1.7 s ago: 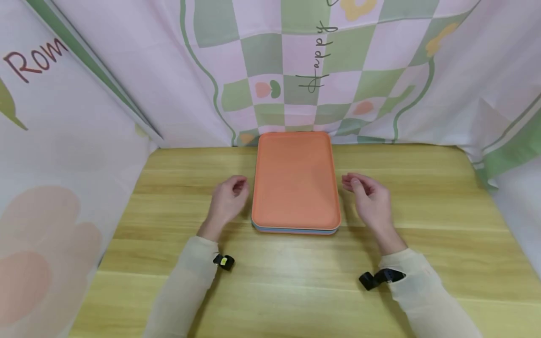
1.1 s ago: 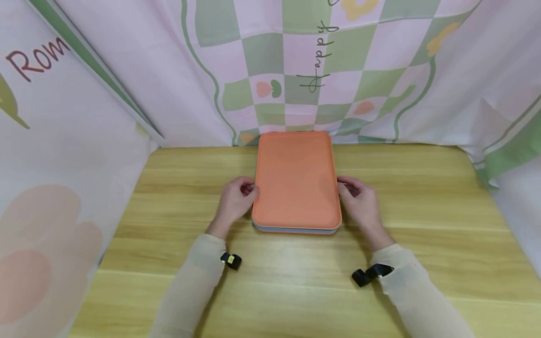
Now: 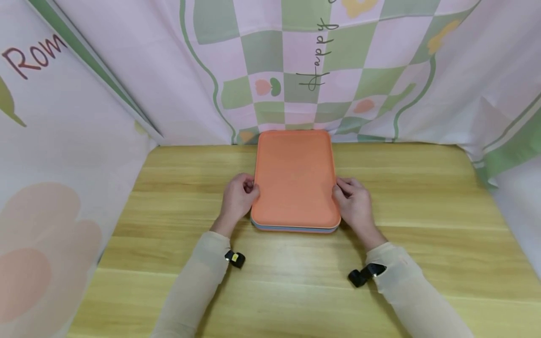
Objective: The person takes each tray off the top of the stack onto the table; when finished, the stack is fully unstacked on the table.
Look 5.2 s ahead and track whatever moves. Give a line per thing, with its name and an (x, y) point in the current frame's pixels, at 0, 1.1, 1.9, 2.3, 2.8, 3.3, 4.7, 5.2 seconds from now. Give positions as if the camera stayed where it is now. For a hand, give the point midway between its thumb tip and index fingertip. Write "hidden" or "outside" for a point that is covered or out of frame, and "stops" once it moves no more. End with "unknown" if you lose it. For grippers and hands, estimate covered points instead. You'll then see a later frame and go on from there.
orange tray: (295, 178) (291, 177) (268, 177) (254, 177) (229, 179) (202, 182) (184, 183) (183, 184)
left hand: (268, 184) (262, 182) (241, 181) (226, 180) (202, 184) (174, 188) (158, 189) (159, 183)

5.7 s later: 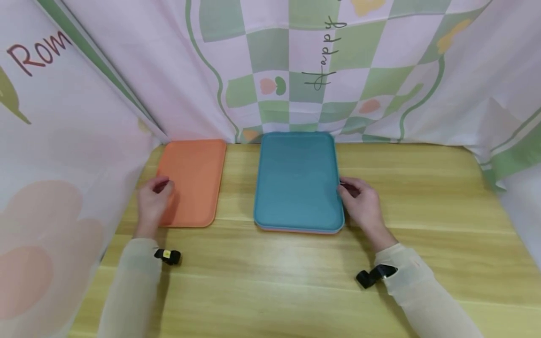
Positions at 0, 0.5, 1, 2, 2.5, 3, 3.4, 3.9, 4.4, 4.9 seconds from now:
teal tray: (298, 180) (298, 180) (298, 180) (311, 181) (309, 179) (300, 178) (285, 179) (271, 180) (260, 180) (255, 179)
left hand: (181, 180) (209, 176) (239, 174) (272, 179) (271, 179) (261, 179) (249, 180) (238, 179) (229, 179) (228, 177)
right hand: (351, 182) (356, 179) (358, 179) (352, 180) (350, 180) (338, 181) (327, 180) (315, 179) (305, 181) (301, 181)

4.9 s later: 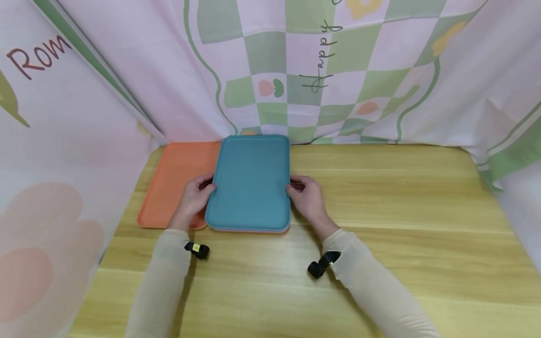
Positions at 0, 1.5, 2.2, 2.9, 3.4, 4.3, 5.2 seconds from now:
teal tray: (251, 182) (263, 181) (277, 180) (298, 180) (318, 181) (339, 183) (333, 186)
right hand: (299, 182) (312, 180) (326, 179) (349, 177) (371, 177) (391, 177) (381, 185)

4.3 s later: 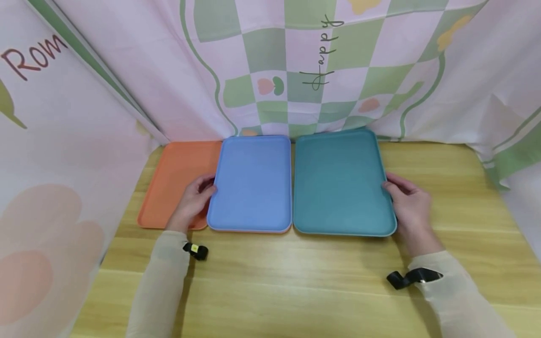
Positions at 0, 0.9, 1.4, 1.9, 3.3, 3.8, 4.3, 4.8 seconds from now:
right hand: (395, 176) (384, 184) (384, 185) (384, 185) (344, 179) (324, 180) (310, 180) (303, 180)

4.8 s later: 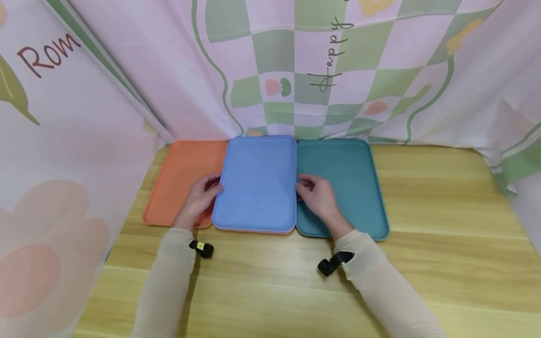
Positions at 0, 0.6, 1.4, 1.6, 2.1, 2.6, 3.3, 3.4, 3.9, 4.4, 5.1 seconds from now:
blue tray: (258, 183) (258, 183) (262, 183) (263, 182) (267, 181) (277, 183) (306, 183) (310, 183) (329, 184) (349, 185) (381, 187)
right hand: (309, 181) (306, 184) (312, 181) (313, 180) (317, 178) (328, 179) (359, 180) (363, 180) (384, 181) (407, 183) (441, 185)

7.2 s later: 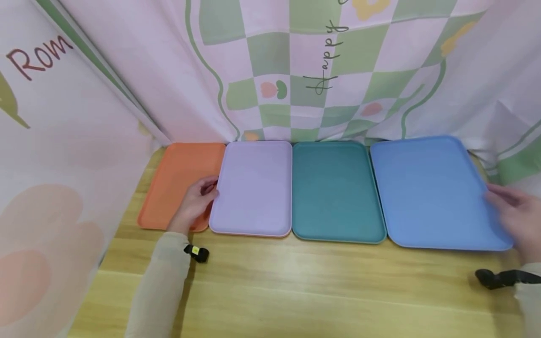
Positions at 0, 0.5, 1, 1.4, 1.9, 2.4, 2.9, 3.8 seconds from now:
blue tray: (436, 192) (431, 194) (428, 195) stops
right hand: (498, 186) (496, 190) (488, 195) (492, 198) (492, 197) (495, 199) (494, 199) (491, 193)

